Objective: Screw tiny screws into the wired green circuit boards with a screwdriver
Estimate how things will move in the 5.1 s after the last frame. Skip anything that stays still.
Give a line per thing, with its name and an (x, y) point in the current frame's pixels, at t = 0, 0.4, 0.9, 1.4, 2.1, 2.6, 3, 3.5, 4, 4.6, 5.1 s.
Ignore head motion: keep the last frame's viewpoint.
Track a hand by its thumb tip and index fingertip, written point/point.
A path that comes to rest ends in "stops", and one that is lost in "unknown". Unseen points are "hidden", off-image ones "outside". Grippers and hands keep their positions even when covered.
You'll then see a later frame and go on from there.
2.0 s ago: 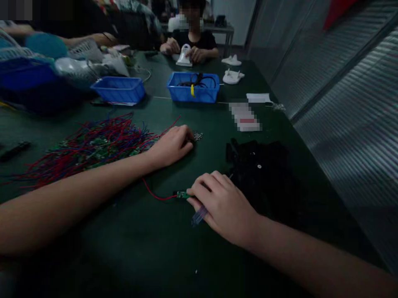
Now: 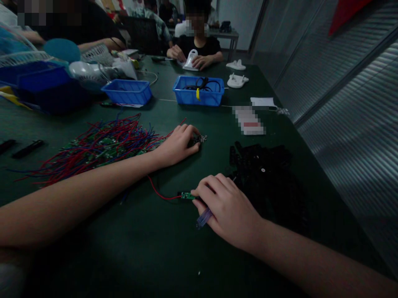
left hand: (199, 145)/(199, 136) (198, 143)/(199, 137) (198, 140)/(199, 137) (199, 139)/(198, 137) (196, 140)/(196, 138) (199, 140)/(198, 139) (198, 141)/(199, 137) (201, 138)/(199, 138) (198, 140)/(199, 137) (193, 178)/(195, 174) (199, 144)/(199, 143)

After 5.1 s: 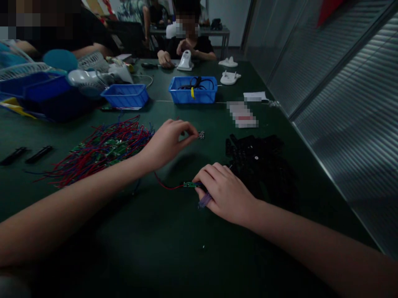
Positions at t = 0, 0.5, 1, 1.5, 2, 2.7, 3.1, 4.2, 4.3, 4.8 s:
small screwdriver with translucent purple handle: (205, 199) (205, 201) (205, 202) (205, 201) (206, 199) (206, 198) (207, 197) (236, 167) (238, 146) (205, 159)
left hand: (196, 138)/(196, 138) (196, 132)/(197, 131) (198, 130)/(197, 130) (198, 126)/(196, 125) (185, 182)/(186, 182) (185, 186)/(189, 180) (183, 191)/(191, 184) (188, 192)/(188, 181) (188, 192)/(190, 181) (190, 188)/(193, 179)
right hand: (200, 189)/(198, 183) (200, 190)/(197, 184) (199, 190)/(196, 185) (199, 189)/(197, 183) (200, 189)/(199, 184) (201, 188)/(200, 184) (201, 187)/(200, 183) (249, 132)/(221, 161) (258, 99)/(224, 148) (217, 125)/(202, 169)

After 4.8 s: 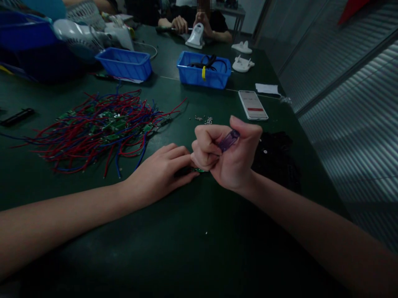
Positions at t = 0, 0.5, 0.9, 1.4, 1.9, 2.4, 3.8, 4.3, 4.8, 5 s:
small screwdriver with translucent purple handle: (228, 142) (231, 140) (231, 142) (231, 147) (212, 140) hidden (211, 160) (227, 144) (227, 147) (227, 148)
right hand: (251, 102)/(221, 153) (251, 106)/(223, 150) (251, 108)/(225, 152) (254, 111)/(224, 156) (213, 115)/(202, 140) (208, 148)/(201, 134) (215, 157)/(204, 142) (203, 148)/(231, 140) (208, 156)/(210, 143) (204, 151)/(225, 139)

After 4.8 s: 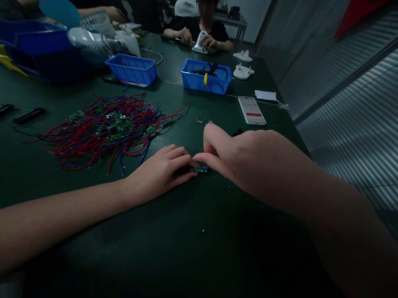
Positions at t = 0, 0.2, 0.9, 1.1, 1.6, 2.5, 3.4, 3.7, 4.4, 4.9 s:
small screwdriver with translucent purple handle: (224, 148) (224, 149) (225, 149) (224, 149) (213, 156) (224, 151) (221, 153) (215, 152) (213, 157) (214, 159)
green circuit board with red and blue wires on a black holder: (200, 170) (200, 170) (200, 169) (200, 170) (200, 170) (200, 170) (198, 171) (200, 169) (200, 170) (192, 170)
right hand: (206, 156)/(209, 144) (203, 151)/(223, 141) (201, 152)/(217, 143) (204, 143)/(221, 138) (204, 149)/(209, 137) (199, 154)/(224, 145) (212, 145)/(219, 134) (214, 148)/(210, 132) (215, 153)/(206, 136) (202, 150)/(202, 128)

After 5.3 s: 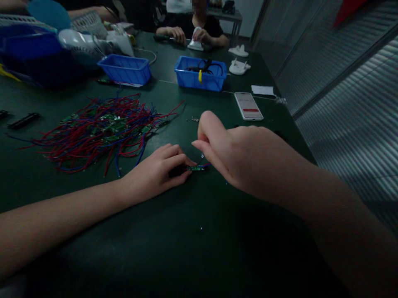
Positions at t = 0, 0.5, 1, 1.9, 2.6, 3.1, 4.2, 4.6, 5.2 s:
small screwdriver with translucent purple handle: (203, 155) hidden hidden (215, 156) hidden hidden (217, 146) (214, 149) (207, 152)
right hand: (204, 145)/(199, 129) (201, 155)/(194, 135) (197, 144)/(219, 137) (198, 151)/(207, 136) (206, 145)/(225, 143) (198, 157)/(189, 145) (205, 143)/(212, 134) (195, 151)/(202, 135) (208, 147)/(203, 137)

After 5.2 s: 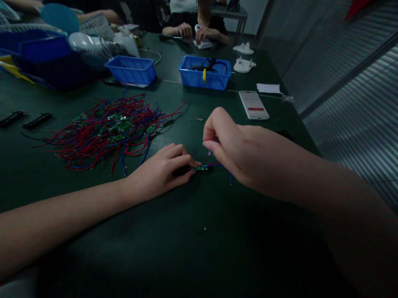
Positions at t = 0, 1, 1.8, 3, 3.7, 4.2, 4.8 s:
small screwdriver with translucent purple handle: (211, 151) (218, 150) (216, 148) (224, 141) (228, 141) (217, 147) (217, 154)
right hand: (213, 146)/(207, 137) (202, 152)/(207, 139) (216, 143)/(216, 138) (211, 139)/(213, 130) (202, 141)/(228, 139) (207, 149)/(207, 135) (217, 148)/(219, 145)

